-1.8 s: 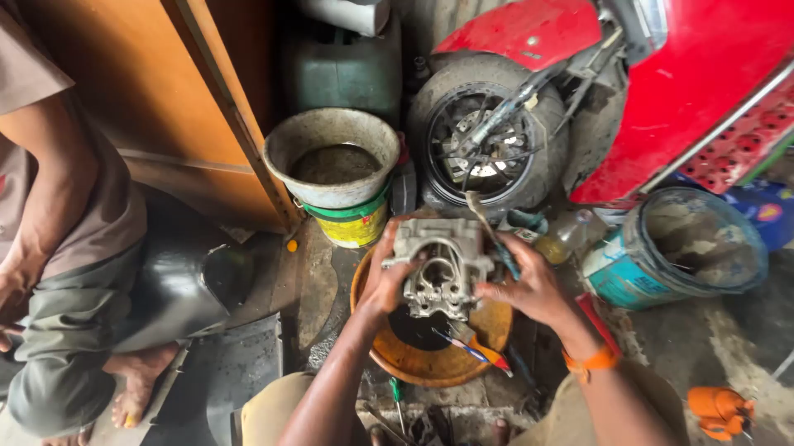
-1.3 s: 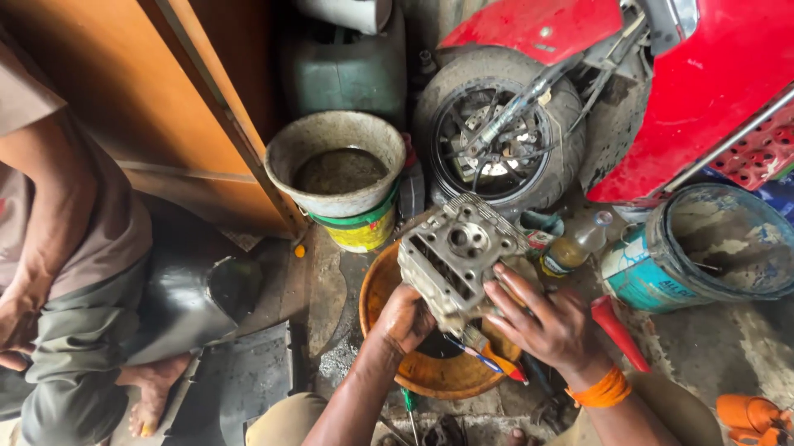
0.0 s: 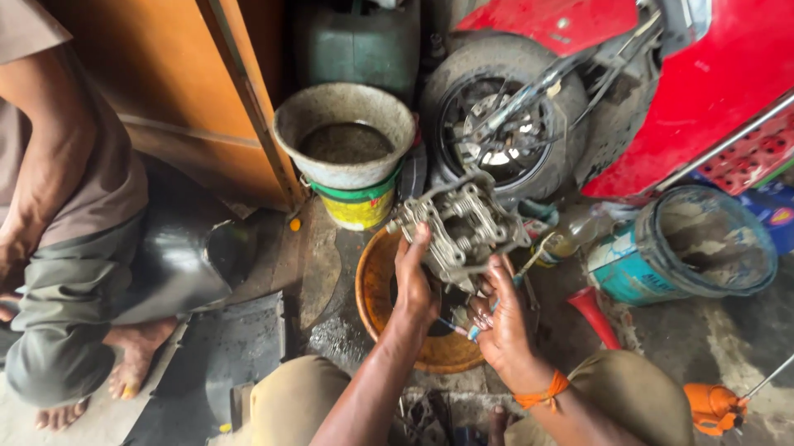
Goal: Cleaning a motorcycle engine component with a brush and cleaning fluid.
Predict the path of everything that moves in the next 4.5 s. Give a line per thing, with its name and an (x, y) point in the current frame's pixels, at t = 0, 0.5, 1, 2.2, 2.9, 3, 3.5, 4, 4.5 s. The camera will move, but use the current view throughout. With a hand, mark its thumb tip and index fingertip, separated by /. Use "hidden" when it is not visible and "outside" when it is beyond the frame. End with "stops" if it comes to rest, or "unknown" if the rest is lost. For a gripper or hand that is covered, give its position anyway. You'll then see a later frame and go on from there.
silver engine cylinder head: (459, 233) (449, 241) (461, 257) (454, 255) (456, 239) (454, 233) (451, 212) (458, 229) (472, 222)
blue and white toothbrush: (514, 282) (507, 289) (545, 292) (544, 272) (490, 352) (491, 357) (565, 292) (529, 256) (549, 224)
left hand: (420, 226)/(431, 218) (383, 223)/(416, 216) (401, 229)/(433, 225) (397, 228)/(431, 226) (389, 226)/(427, 214) (386, 223)/(428, 209) (380, 215)/(426, 190) (398, 215)/(423, 189) (420, 208)/(460, 204)
right hand: (500, 261)/(487, 278) (470, 293)/(464, 281) (506, 296)/(505, 255) (540, 260)/(532, 252) (510, 379)/(515, 354) (506, 385)/(511, 362) (571, 342)/(585, 306) (547, 233)/(525, 246) (508, 256)/(520, 248)

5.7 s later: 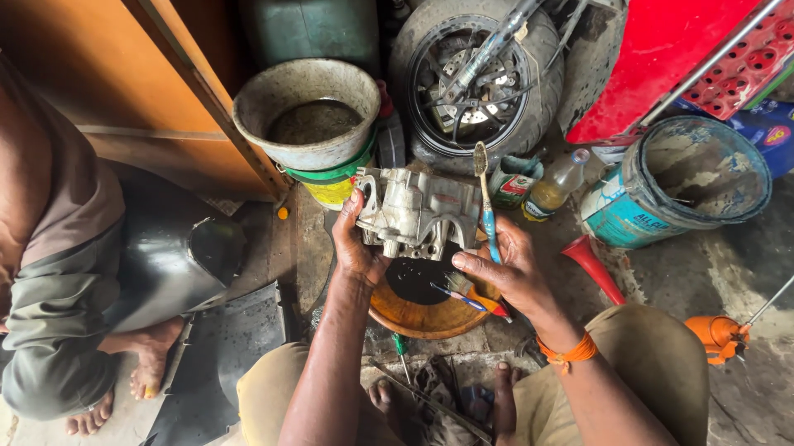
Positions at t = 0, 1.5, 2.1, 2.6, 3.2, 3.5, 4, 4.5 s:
silver engine cylinder head: (418, 213) (369, 214) (374, 212) (377, 213) (382, 210) (391, 217) (393, 224) (393, 227)
blue and white toothbrush: (488, 211) (431, 242) (436, 246) (441, 243) (487, 242) (472, 242) (448, 254) (485, 254)
left hand: (352, 193)/(384, 182) (304, 212)/(340, 188) (311, 213)/(348, 188) (315, 210)/(348, 191) (321, 211)/(352, 195) (329, 212)/(364, 196) (335, 216)/(361, 197) (335, 218)/(363, 199)
right hand: (459, 259)/(460, 222) (447, 251)/(440, 251) (450, 254)/(449, 250) (452, 253)/(453, 246) (501, 250)/(508, 237) (504, 266)/(495, 238) (461, 282)/(452, 245) (509, 276)/(504, 263)

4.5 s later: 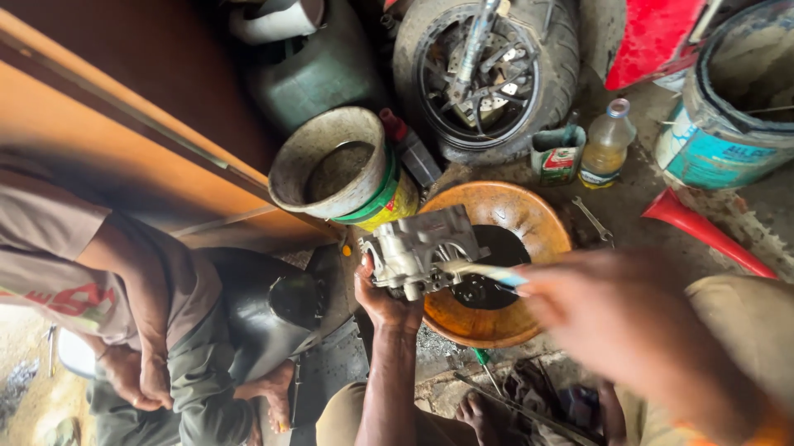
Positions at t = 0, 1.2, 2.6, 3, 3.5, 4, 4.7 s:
silver engine cylinder head: (423, 251) (411, 247) (402, 226) (402, 224) (404, 228) (411, 232) (399, 223)
blue and white toothbrush: (496, 274) (491, 259) (421, 279) (421, 278) (414, 287) (413, 296) (407, 306)
left hand: (364, 259)/(390, 231) (357, 264)/(393, 233) (364, 250)/(388, 223) (363, 244)/(383, 229) (354, 247)/(381, 218) (360, 245)/(388, 214) (348, 248)/(376, 214)
right hand: (526, 294)/(520, 279) (518, 269)/(506, 257) (446, 305)/(434, 282) (446, 310)/(435, 283) (429, 321)/(425, 306) (435, 329)/(432, 319) (420, 352)/(425, 346)

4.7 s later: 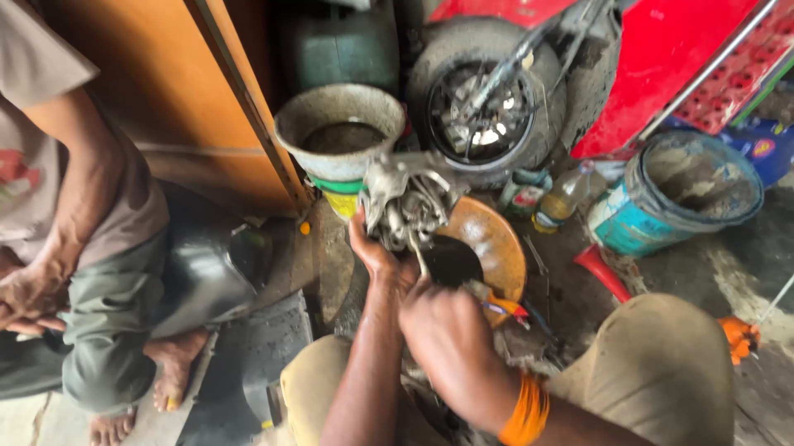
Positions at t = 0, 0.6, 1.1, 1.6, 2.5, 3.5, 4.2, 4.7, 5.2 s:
silver engine cylinder head: (409, 202) (419, 208) (408, 207) (414, 218) (414, 229) (409, 231) (401, 210) (400, 203) (407, 204)
blue and white toothbrush: (422, 264) (429, 258) (418, 270) (439, 276) (419, 314) (412, 313) (426, 296) (426, 288) (465, 264)
left hand: (357, 210)/(387, 190) (367, 217)/(394, 204) (352, 219)/(380, 197) (351, 219)/(389, 182) (345, 225)/(395, 180) (347, 228)/(385, 183) (348, 226)/(384, 195) (347, 220)/(387, 196) (351, 218)/(385, 192)
right hand: (426, 306)/(429, 303) (425, 304)/(429, 309) (430, 313)/(426, 278) (456, 325)/(442, 285) (416, 326)/(415, 334) (409, 321)/(408, 331) (423, 313)/(422, 324) (426, 299)/(427, 314) (482, 294)/(482, 260)

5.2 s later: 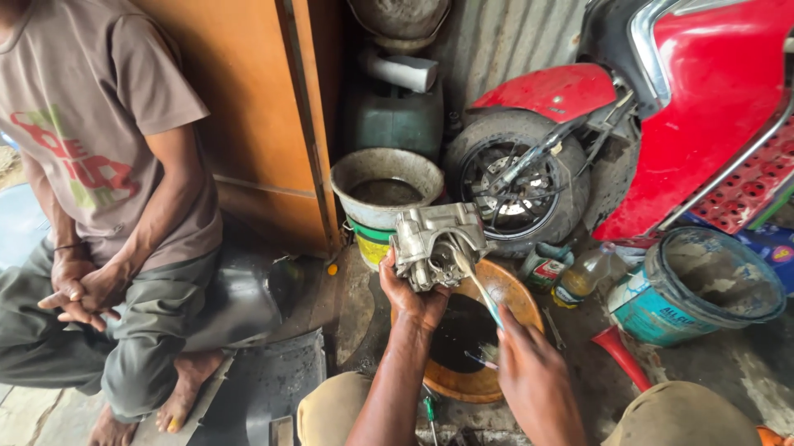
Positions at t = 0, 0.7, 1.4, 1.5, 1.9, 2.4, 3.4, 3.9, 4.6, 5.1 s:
silver engine cylinder head: (439, 245) (445, 245) (435, 248) (438, 250) (443, 247) (452, 251) (453, 261) (457, 262) (461, 263) (483, 271)
blue and white toothbrush: (489, 304) (483, 277) (446, 300) (452, 316) (509, 298) (504, 295) (496, 291) (504, 303) (515, 321) (530, 231)
left hand: (388, 250)/(421, 232) (393, 251)/(418, 233) (385, 258)/(422, 239) (389, 258)/(423, 238) (392, 254)/(421, 239) (405, 256)/(427, 244) (427, 253)/(423, 248) (439, 254)/(432, 250) (439, 253)/(432, 249) (467, 251)/(467, 257)
right hand: (502, 333)/(505, 302) (494, 326)/(497, 292) (454, 339)/(457, 305) (458, 347)/(461, 310) (513, 334)/(515, 303) (501, 300)/(499, 266) (511, 321)/(504, 300) (509, 313)/(505, 299) (532, 364)/(526, 326) (529, 251)/(518, 249)

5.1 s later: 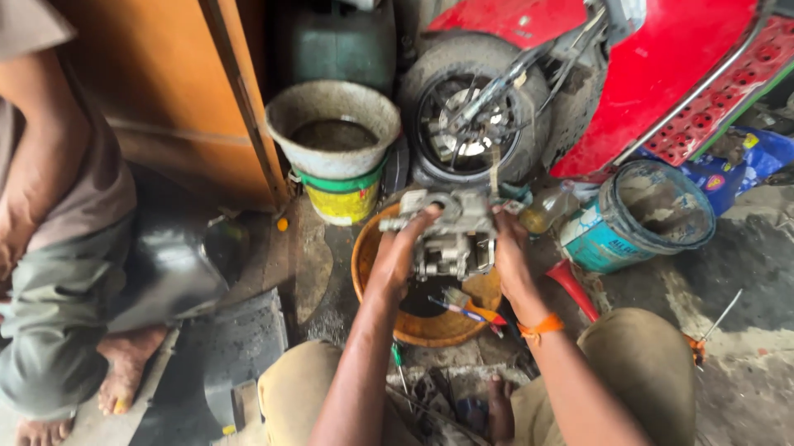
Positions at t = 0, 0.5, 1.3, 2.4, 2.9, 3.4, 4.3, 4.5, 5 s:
silver engine cylinder head: (447, 233) (449, 235) (431, 207) (422, 195) (447, 203) (433, 204) (419, 192) stops
blue and white toothbrush: (495, 186) (490, 196) (496, 201) (434, 257) (462, 260) (430, 271) (457, 296) (494, 280) (443, 273)
left hand: (430, 214)/(430, 218) (447, 208)/(394, 199) (363, 201)/(407, 184) (361, 193)/(393, 180) (385, 186)/(416, 187) (369, 194)/(404, 184) (360, 192)/(387, 187) (363, 191)/(390, 193) (358, 197)/(382, 185)
right hand: (494, 208)/(482, 205) (503, 222)/(477, 221) (503, 212)/(478, 209) (471, 274)/(468, 272) (483, 274)/(481, 267) (450, 301)/(443, 278) (470, 303)/(466, 294) (509, 299)/(506, 277) (458, 292)/(450, 274)

